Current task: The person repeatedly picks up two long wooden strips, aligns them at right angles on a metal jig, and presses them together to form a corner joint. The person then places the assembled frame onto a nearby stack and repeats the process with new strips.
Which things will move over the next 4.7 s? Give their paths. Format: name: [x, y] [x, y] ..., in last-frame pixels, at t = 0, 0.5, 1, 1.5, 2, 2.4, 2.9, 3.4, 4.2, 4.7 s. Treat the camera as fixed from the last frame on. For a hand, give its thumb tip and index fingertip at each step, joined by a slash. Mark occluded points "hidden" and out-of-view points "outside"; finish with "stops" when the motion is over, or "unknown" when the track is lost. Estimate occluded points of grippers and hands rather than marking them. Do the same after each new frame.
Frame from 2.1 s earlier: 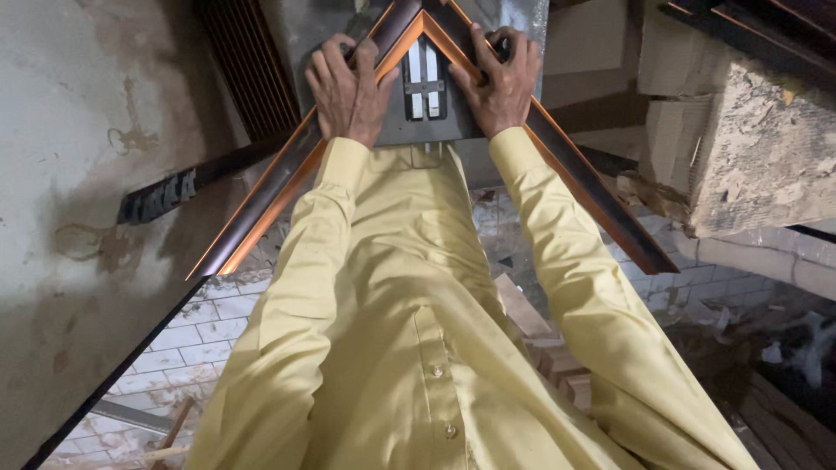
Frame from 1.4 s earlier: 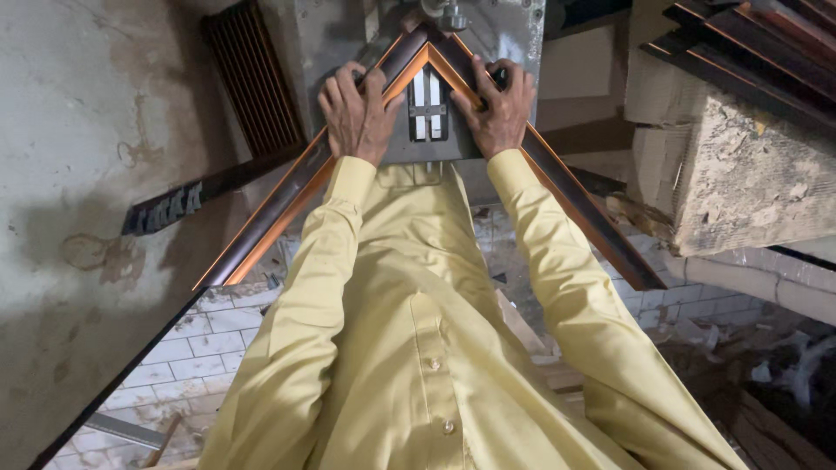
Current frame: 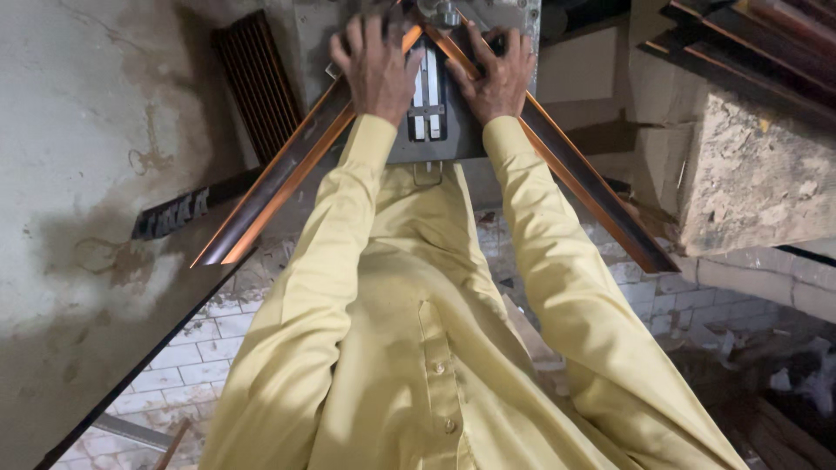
dark wooden strip with orange edge: [307, 141] [308, 141] [312, 142] [313, 143] [311, 143] [316, 143] [319, 156] [180, 266] [277, 239] [258, 175]
dark wooden strip with orange edge: [551, 144] [552, 147] [553, 149] [549, 147] [550, 146] [554, 155] [555, 143] [508, 200] [300, 180] [253, 92]
left hand: [421, 53]/[394, 22] [417, 33]/[404, 24] [311, 172]/[281, 160] [323, 168]/[293, 161] [327, 167]/[293, 160] [328, 169]/[293, 162] [301, 235]/[266, 183] [289, 268]/[204, 237] [254, 216]/[250, 223] [235, 163]/[231, 175]
right hand: [449, 64]/[472, 21] [449, 66]/[472, 24] [448, 66]/[472, 30] [444, 73]/[470, 33] [447, 71]/[472, 30] [443, 71]/[470, 32] [566, 195]/[594, 157] [453, 202]/[445, 186] [499, 221]/[489, 207] [566, 323]/[573, 294]

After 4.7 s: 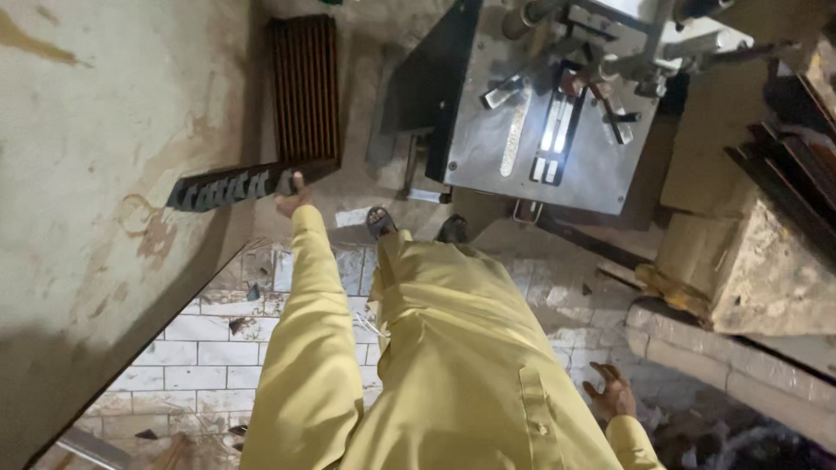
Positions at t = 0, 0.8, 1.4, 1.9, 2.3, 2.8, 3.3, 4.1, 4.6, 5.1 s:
dark wooden strip with orange edge: hidden hidden outside outside [820, 131] [465, 205] [409, 158] [407, 152] [403, 185] [409, 181]
dark wooden strip with orange edge: hidden hidden [806, 257] [778, 333] [806, 460] [631, 277] [620, 228] [629, 217] [620, 231] [617, 227]
left hand: [295, 154]/[280, 165] [473, 193]/[465, 175] [834, 43]/outside [825, 57]/[807, 45] [691, 278]/[715, 219] [393, 240]/[417, 202] [395, 194]/[381, 150] [510, 109]/[509, 57] [507, 133]/[508, 92] [511, 131]/[510, 88]
right hand: [580, 377]/[588, 351] [678, 230]/[643, 216] [690, 192]/[699, 194] [638, 329]/[662, 318] [706, 407]/[729, 415] [612, 294]/[660, 254] [588, 218]/[617, 185] [557, 123]/[590, 90] [555, 147]/[590, 121] [550, 145]/[585, 119]

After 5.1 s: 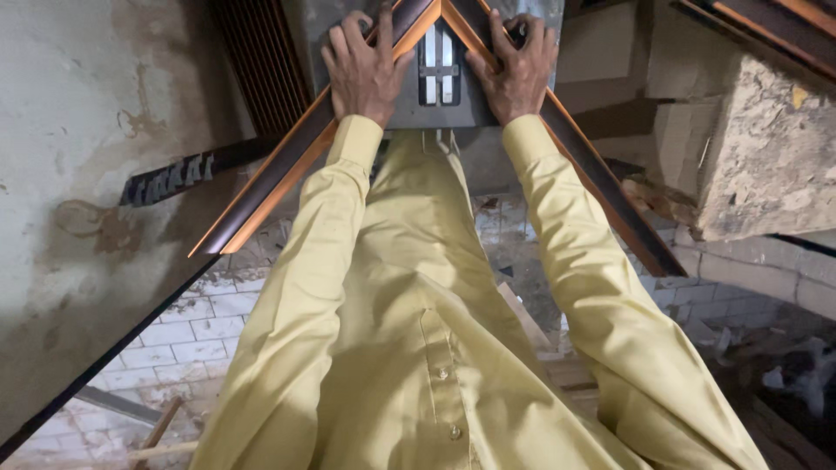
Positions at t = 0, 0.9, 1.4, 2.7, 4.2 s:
dark wooden strip with orange edge: [307, 133] [311, 133] [312, 136] [315, 99] [317, 96]
dark wooden strip with orange edge: [562, 133] [562, 142] [563, 147] [569, 115] [577, 117]
left hand: [408, 50]/outside [406, 72]/[384, 41] [406, 71]/[382, 45] [345, 94]/[294, 78] [357, 93]/[264, 43]
right hand: [468, 54]/[493, 10] [461, 72]/[486, 28] [465, 72]/[486, 28] [463, 30]/outside [461, 40]/outside

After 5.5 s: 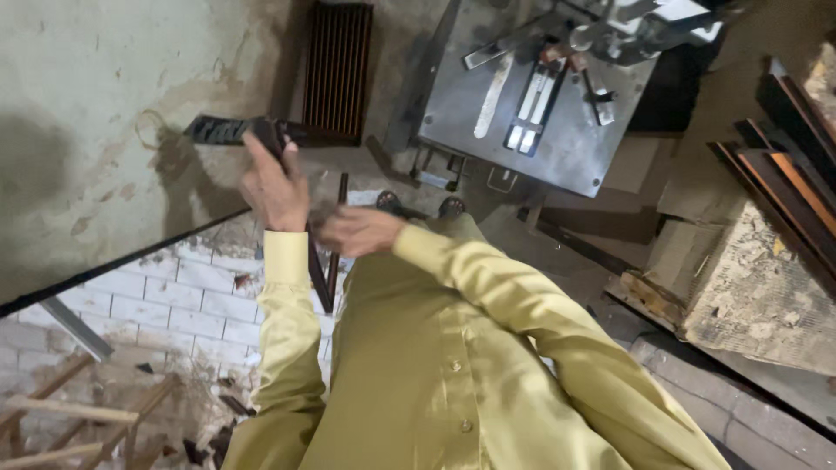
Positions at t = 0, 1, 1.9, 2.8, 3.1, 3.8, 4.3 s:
dark wooden strip with orange edge: [294, 209] [328, 136] hidden hidden hidden hidden hidden
dark wooden strip with orange edge: [337, 242] [361, 62] hidden hidden hidden hidden hidden
dark wooden strip with orange edge: hidden hidden hidden outside outside [695, 121] [578, 25]
dark wooden strip with orange edge: hidden hidden hidden [755, 284] [749, 307] [709, 347] [787, 389]
dark wooden strip with orange edge: hidden hidden hidden [756, 267] [754, 289] stops
left hand: [297, 139]/[263, 127] [313, 122]/[300, 135] [689, 144]/[730, 118] outside [724, 156]/[760, 141] [506, 217]/[531, 188] [483, 177]/[487, 112]
right hand: [346, 244]/[329, 234] [557, 330]/[567, 314] [713, 198]/[695, 194] [664, 212]/[645, 244] [651, 266]/[654, 295] [585, 298]/[628, 327] [691, 345]/[757, 386]

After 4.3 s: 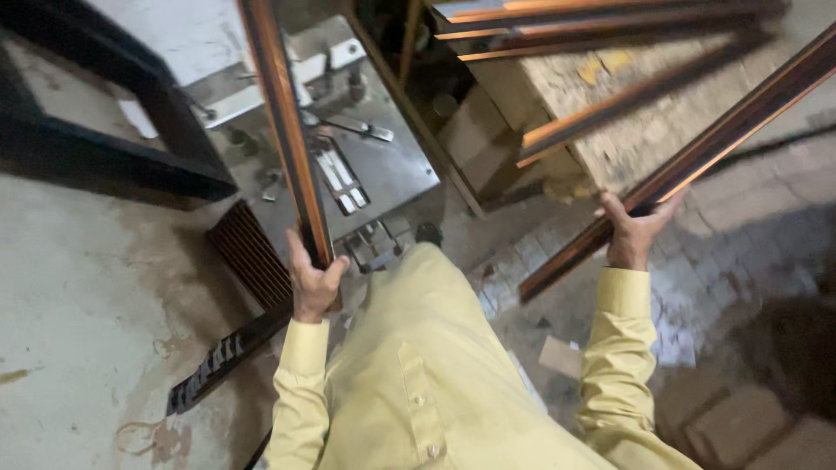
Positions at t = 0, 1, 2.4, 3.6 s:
dark wooden strip with orange edge: [285, 131] [273, 254] [280, 287] [286, 280]
dark wooden strip with orange edge: [692, 159] [473, 179] [464, 185] [458, 192]
left hand: [343, 254]/[294, 222] [285, 283]/[248, 268] [327, 194]/[296, 181] [331, 206]/[309, 197]
right hand: [605, 200]/[679, 176] [468, 197]/[464, 159] [374, 173]/[375, 146] [373, 188]/[368, 155]

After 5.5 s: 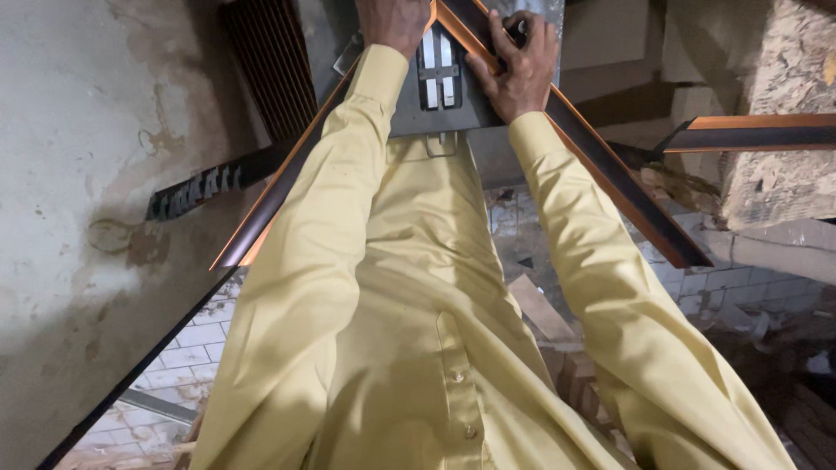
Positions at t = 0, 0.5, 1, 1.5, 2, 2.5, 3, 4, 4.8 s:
dark wooden strip with orange edge: hidden hidden [312, 139] [306, 119] [314, 112] [316, 113] [319, 112] [324, 112] [249, 108]
dark wooden strip with orange edge: [575, 133] [577, 133] [575, 128] [583, 97] [578, 106] [576, 108] [581, 109] [584, 98] hidden
right hand: [472, 61]/[495, 12] [469, 59]/[496, 12] [472, 55]/[495, 5] [472, 21]/outside [469, 20]/outside [466, 28]/outside [465, 31]/outside [561, 137]/[601, 80] [315, 251]/[296, 253]

